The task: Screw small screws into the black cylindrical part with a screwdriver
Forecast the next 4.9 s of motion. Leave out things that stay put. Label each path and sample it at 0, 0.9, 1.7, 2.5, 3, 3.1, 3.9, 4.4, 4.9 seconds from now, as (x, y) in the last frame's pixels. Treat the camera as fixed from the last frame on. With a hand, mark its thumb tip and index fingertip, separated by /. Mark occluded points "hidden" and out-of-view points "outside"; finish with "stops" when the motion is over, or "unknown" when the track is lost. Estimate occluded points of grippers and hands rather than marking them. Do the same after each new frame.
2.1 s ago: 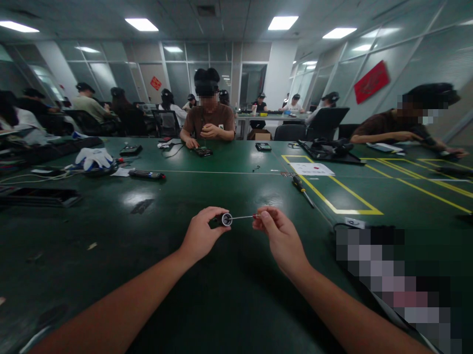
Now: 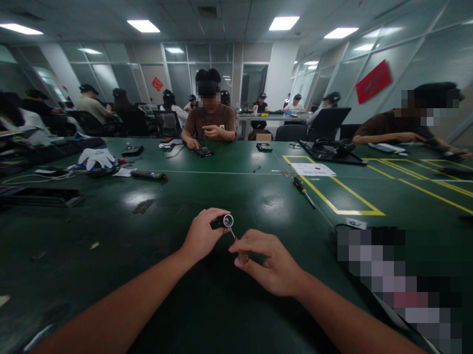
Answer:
small screwdriver with clear and red handle: (238, 245) (253, 223) (253, 223) (255, 218) (255, 217) (255, 218) (250, 221) (252, 220) (254, 218)
right hand: (237, 260)/(229, 254) (262, 213)/(252, 215) (261, 213)/(254, 223) (268, 208)/(263, 211) (265, 211)/(259, 212) (266, 211)/(260, 212) (257, 220)/(252, 217) (261, 218)/(257, 215) (264, 215)/(259, 213)

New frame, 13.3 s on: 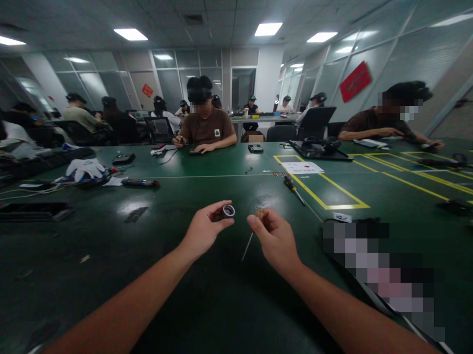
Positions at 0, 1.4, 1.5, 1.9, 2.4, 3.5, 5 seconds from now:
black cylindrical part with silver rim: (225, 212) (222, 228) (223, 229) (223, 230) (222, 229) (222, 231) (220, 227)
small screwdriver with clear and red handle: (252, 234) (246, 223) stops
left hand: (233, 222)/(231, 203) (228, 235)/(229, 220) (228, 236)/(229, 221) (229, 236)/(230, 221) (228, 236)/(229, 220) (226, 237)/(231, 223) (226, 235)/(228, 219)
right hand: (248, 215)/(254, 226) (251, 222)/(247, 219) stops

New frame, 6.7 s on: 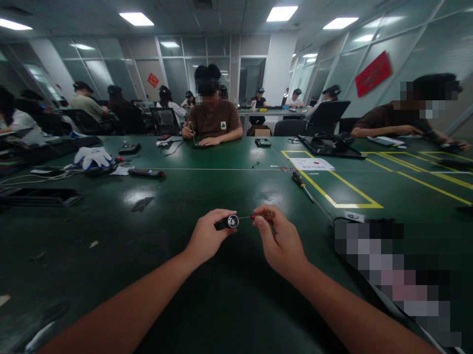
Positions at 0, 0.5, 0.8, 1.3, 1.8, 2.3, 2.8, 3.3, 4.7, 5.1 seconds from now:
right hand: (258, 216)/(254, 213) (259, 215)/(254, 214) (258, 217)/(252, 213) (260, 213)/(250, 221) (260, 206)/(257, 208) (267, 203)/(262, 206) (260, 213)/(253, 212) (261, 211)/(256, 209) (255, 212)/(256, 212) (263, 202)/(258, 207)

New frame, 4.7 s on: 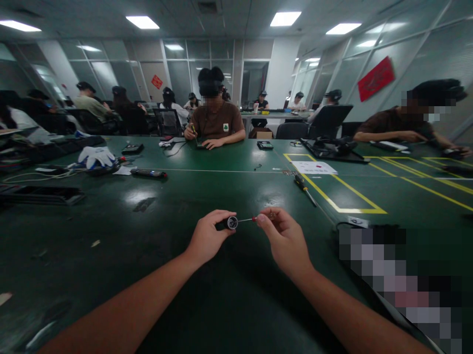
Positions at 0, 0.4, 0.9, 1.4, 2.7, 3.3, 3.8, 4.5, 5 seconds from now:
right hand: (258, 215)/(259, 216) (267, 205)/(261, 211) (268, 206)/(262, 209) (263, 213)/(252, 221) (265, 209)/(260, 208) (259, 217)/(257, 212) (256, 216)/(260, 216) (258, 217)/(263, 214) (263, 209)/(257, 210)

